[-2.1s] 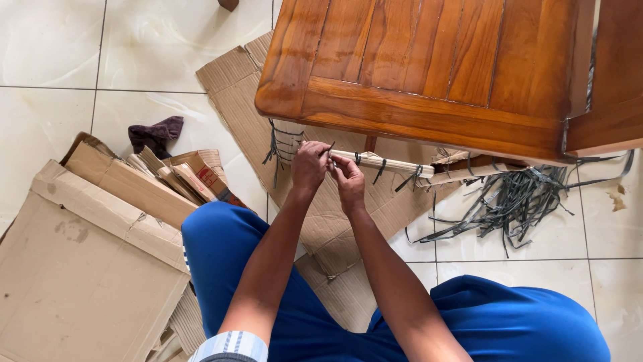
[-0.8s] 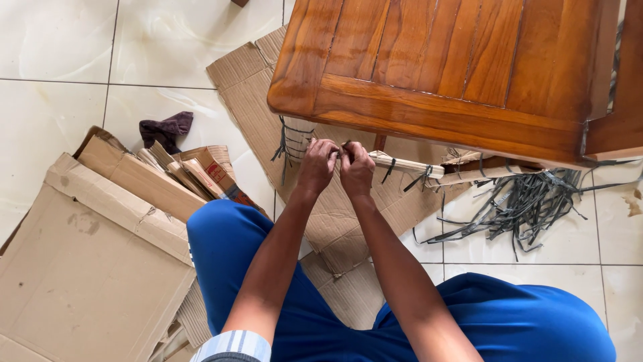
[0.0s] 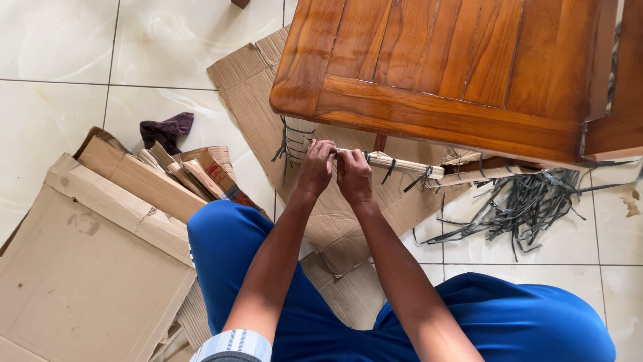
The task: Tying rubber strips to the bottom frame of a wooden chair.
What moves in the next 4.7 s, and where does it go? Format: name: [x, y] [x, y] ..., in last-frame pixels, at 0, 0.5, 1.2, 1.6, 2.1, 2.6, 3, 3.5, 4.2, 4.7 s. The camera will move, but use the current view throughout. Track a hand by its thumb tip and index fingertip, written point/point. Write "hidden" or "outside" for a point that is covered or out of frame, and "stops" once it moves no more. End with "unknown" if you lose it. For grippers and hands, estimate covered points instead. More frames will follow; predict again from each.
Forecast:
short black rubber strip: [336, 153] [339, 152] [343, 153] [343, 162] [343, 168] [337, 160] [327, 146] stops
left hand: [335, 155]/[336, 152] [333, 156]/[334, 153] [334, 157]/[336, 155] [335, 157]/[338, 154] [335, 157]/[336, 153] [338, 174]/[335, 144] [346, 187]/[346, 165] [356, 222]/[358, 211] [341, 235]/[346, 223] [340, 221]/[341, 213]
right hand: [339, 158]/[336, 155] [339, 156]/[339, 154] [339, 159]/[340, 157] [341, 171]/[343, 171] [341, 180]/[343, 181] [341, 200]/[343, 200] [354, 225]/[354, 222] [382, 223]/[387, 217] [413, 203]/[417, 183] [360, 222]/[358, 218]

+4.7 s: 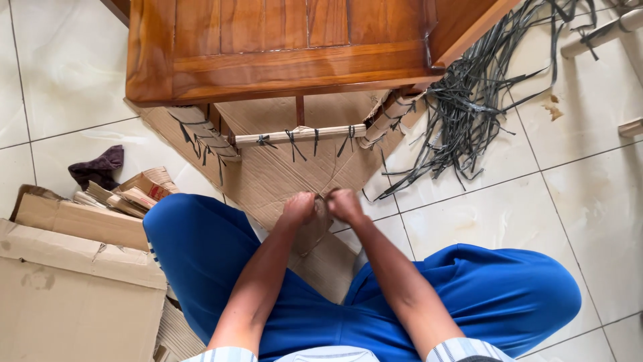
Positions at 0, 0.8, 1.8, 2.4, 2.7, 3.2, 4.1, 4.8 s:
wooden chair: [301, 45] [301, 45] [261, 9] outside outside [222, 9] [254, 10] [254, 10]
bundle of black rubber strips: [470, 106] [470, 106] [470, 106] [470, 106] [470, 106] [470, 106] [486, 93] [495, 116]
large flat cardboard sheet: [283, 156] [283, 156] [283, 156] [283, 156] [283, 156] [283, 156] [324, 132] [325, 135]
left hand: [315, 208]/[314, 202] [245, 145]/[253, 143] [85, 43]/[90, 43] outside [74, 13]/outside [143, 122]/[99, 112] [362, 207]/[366, 167] [366, 205]/[364, 168]
right hand: [331, 203]/[329, 201] [317, 166]/[315, 162] [261, 85]/[281, 47] [234, 40]/outside [247, 36]/outside [265, 89]/[269, 39] [392, 100]/[406, 74] [424, 125]/[435, 112]

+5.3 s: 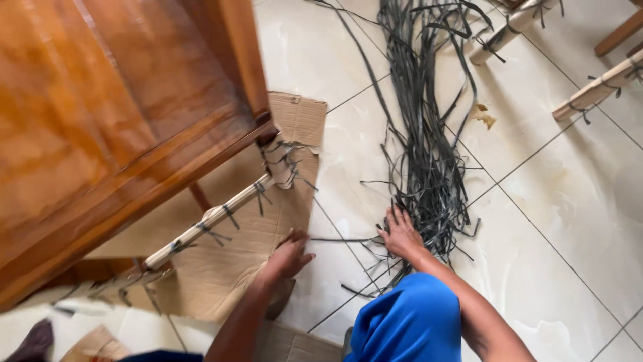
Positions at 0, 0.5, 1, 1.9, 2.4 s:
wooden chair: [121, 121] [121, 121] [114, 81] [122, 35] [166, 59]
bundle of black rubber strips: [424, 146] [319, 226] stops
left hand: [311, 257]/[307, 239] [51, 301]/[63, 300] outside outside/[2, 205] [254, 239]/[194, 215]
right hand: [380, 232]/[389, 210] [335, 200]/[337, 182] [140, 229]/[181, 161] [118, 150]/[175, 93] [253, 101]/[289, 68]

